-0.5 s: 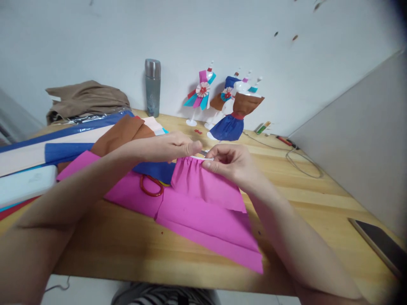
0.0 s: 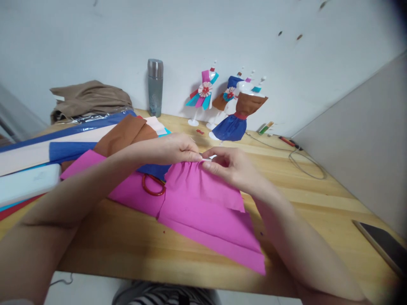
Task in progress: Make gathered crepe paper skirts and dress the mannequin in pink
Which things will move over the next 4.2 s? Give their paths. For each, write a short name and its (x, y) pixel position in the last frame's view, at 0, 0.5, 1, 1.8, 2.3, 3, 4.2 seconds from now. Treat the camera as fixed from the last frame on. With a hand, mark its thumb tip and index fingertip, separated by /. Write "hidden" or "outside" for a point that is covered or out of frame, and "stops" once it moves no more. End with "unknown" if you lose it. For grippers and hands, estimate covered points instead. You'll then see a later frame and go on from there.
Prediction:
gathered pink crepe paper skirt: (201, 183) (193, 170) (196, 174) (198, 175) (199, 177) (201, 175) (200, 171)
white tape roll: (205, 158) (199, 147) (200, 149) (201, 147) (201, 149) (202, 147) (200, 144)
left hand: (202, 159)/(185, 165) (201, 151)/(189, 159) (201, 151)/(189, 160) (202, 153)/(189, 162) (201, 153)/(189, 162) (202, 152)/(192, 161) (198, 150)/(187, 159)
right hand: (199, 163)/(200, 164) (205, 156)/(212, 162) (205, 158)/(212, 165) (205, 160)/(208, 168) (206, 161)/(209, 167) (207, 158)/(211, 165) (207, 157)/(216, 162)

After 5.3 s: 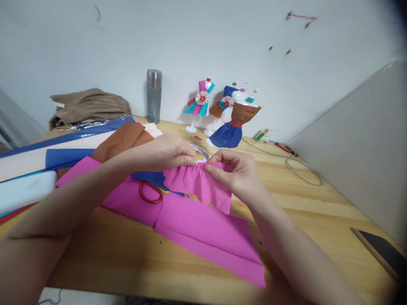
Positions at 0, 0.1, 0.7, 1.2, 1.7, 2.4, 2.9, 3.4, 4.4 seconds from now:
left hand: (198, 162)/(184, 169) (198, 162)/(185, 170) (200, 167)/(183, 173) (203, 167)/(191, 174) (196, 161)/(186, 171) (197, 157)/(187, 166) (198, 158)/(187, 167) (200, 157)/(192, 165) (200, 162)/(187, 170)
right hand: (203, 165)/(209, 170) (203, 166)/(209, 171) (203, 172)/(209, 171) (201, 168)/(205, 169) (201, 167)/(197, 152) (203, 163)/(207, 170) (202, 164)/(208, 174) (202, 162)/(207, 169) (196, 165)/(216, 169)

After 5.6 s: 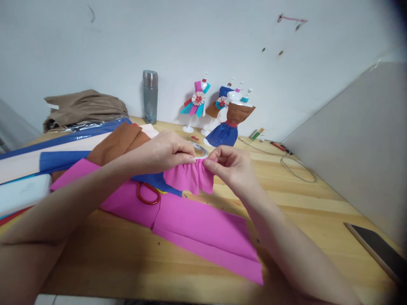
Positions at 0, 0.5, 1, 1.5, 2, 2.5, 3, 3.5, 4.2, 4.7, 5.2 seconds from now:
gathered pink crepe paper skirt: (189, 177) (188, 179) (189, 175) (188, 176) (189, 177) (189, 181) (188, 182) (187, 172) (189, 170) (192, 165) (189, 163)
white tape roll: (197, 152) (198, 151) (197, 151) (197, 152) (198, 152) (200, 155) (202, 156) (195, 150) (199, 149) (202, 147) (203, 146)
left hand: (197, 159)/(183, 166) (193, 160)/(182, 169) (191, 156)/(186, 164) (194, 158)/(184, 165) (193, 157)/(183, 165) (195, 164)/(186, 170) (190, 161)/(190, 164) (186, 130)/(198, 133) (189, 141)/(183, 148) (188, 135)/(179, 144) (186, 133)/(178, 147)
right hand: (198, 163)/(210, 166) (197, 164)/(211, 166) (202, 161)/(212, 165) (199, 164)/(207, 166) (199, 163)/(210, 164) (200, 167)/(215, 158) (215, 154)/(218, 155) (210, 162)/(207, 169) (211, 162)/(207, 165) (212, 158)/(213, 167) (212, 157)/(214, 165)

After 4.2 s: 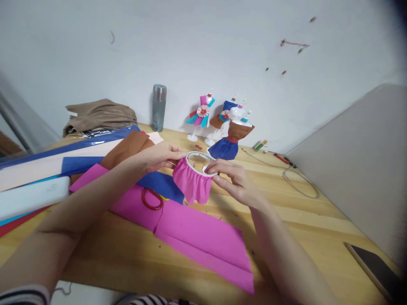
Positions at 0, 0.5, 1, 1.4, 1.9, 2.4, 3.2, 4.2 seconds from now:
white tape roll: (201, 164) (204, 161) (205, 160) (205, 162) (206, 161) (203, 166) (210, 167) (207, 169)
left hand: (193, 156)/(187, 160) (192, 151)/(183, 157) (190, 148)/(182, 159) (190, 152)/(188, 160) (192, 153)/(188, 153) (192, 161)/(184, 164) (189, 158)/(179, 161) (193, 160)/(180, 163)
right hand: (212, 176)/(207, 178) (213, 172)/(213, 180) (212, 172)/(215, 178) (213, 173)/(215, 180) (214, 173)/(214, 180) (213, 175)/(214, 183) (214, 174)/(216, 182) (215, 179)/(208, 178)

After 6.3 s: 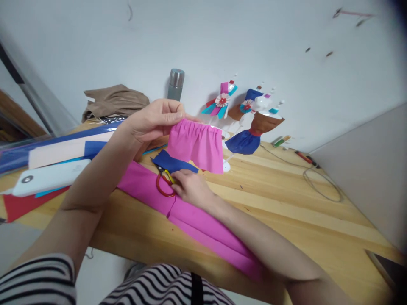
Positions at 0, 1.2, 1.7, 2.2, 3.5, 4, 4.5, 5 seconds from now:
gathered pink crepe paper skirt: (197, 146) (223, 162) (238, 199) (240, 202) (250, 201) (254, 203) (243, 192) (234, 182)
white tape roll: (207, 124) (277, 143) (314, 192) (314, 192) (316, 186) (314, 183) (304, 176) (294, 167)
scissors with red and yellow handles: (165, 180) (279, 208) (282, 200) (281, 197) (295, 223) (290, 216) (282, 212) (281, 217)
left hand: (194, 118)/(177, 126) (208, 147)/(196, 154) (222, 180)/(211, 185) (226, 179)/(213, 185) (230, 196)/(219, 200) (229, 202)/(221, 204) unknown
right hand: (175, 184)/(173, 180) (295, 224)/(257, 208) (253, 195)/(265, 188) (262, 191)/(273, 187) (295, 232)/(256, 210) (285, 217)/(258, 211) (270, 211)/(256, 214) (267, 221)/(262, 214)

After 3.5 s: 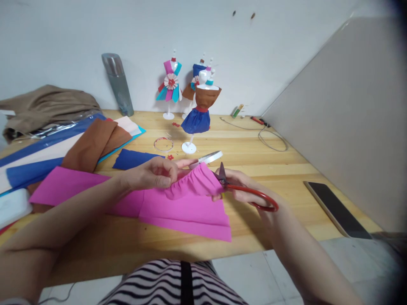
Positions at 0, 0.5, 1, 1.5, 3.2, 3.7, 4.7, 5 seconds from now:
gathered pink crepe paper skirt: (195, 182) (199, 182) (189, 175) (178, 169) (149, 165) (138, 167) (148, 165) (144, 166)
white tape roll: (207, 158) (208, 156) (193, 152) (177, 147) (180, 173) (172, 177) stops
scissors with red and yellow handles: (234, 188) (229, 184) (225, 182) (235, 183) (231, 197) stops
mannequin with brown top and blue skirt: (202, 109) (202, 109) (202, 109) (202, 109) (202, 109) (202, 109) (197, 109) (187, 116)
right hand: (236, 196)/(212, 186) (228, 186)/(213, 186) (217, 184)/(212, 189) (226, 191)/(223, 185) (200, 173)/(199, 178) (192, 180)/(195, 185) (202, 79)/(196, 81) (180, 72)/(183, 75)

